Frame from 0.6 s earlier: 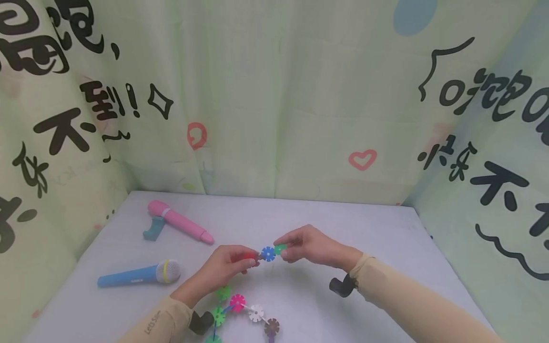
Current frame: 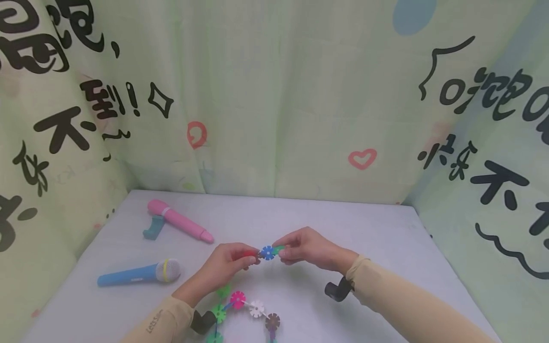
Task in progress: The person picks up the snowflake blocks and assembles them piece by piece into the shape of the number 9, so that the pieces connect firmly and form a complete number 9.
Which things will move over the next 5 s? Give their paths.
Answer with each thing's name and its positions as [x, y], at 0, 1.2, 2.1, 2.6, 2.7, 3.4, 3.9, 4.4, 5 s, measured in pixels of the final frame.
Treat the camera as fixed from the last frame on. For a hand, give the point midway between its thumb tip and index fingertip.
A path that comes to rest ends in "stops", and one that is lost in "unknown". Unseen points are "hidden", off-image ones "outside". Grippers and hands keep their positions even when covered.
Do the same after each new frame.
multicolored snowflake block number 9: [241, 303] [241, 302] [241, 302] [241, 296] [241, 294] [243, 282] [242, 283] [245, 283] [256, 282]
left hand: [267, 255] [259, 249] [255, 246] [246, 241] [245, 239] [243, 240] [241, 240] [236, 244] [239, 263]
right hand: [283, 250] [280, 327] [276, 327] [280, 307] [281, 303] [287, 277] [288, 282] [288, 277] [293, 258]

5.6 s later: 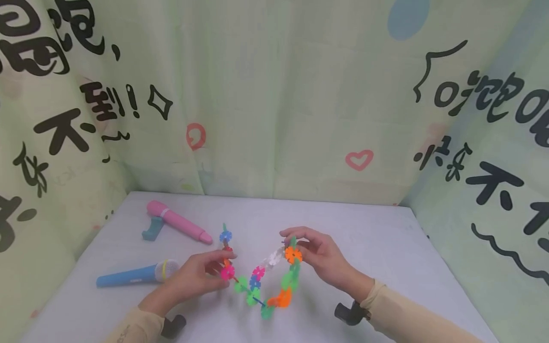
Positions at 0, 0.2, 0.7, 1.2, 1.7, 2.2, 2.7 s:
multicolored snowflake block number 9: [260, 276] [262, 273] [263, 269] [265, 268] [272, 274] [275, 281] [279, 285]
left hand: [243, 267] [244, 269] [242, 270] [242, 275] [254, 287] [262, 302] [269, 307]
right hand: [297, 247] [298, 243] [298, 233] [292, 237] [297, 234] [300, 237] [294, 239]

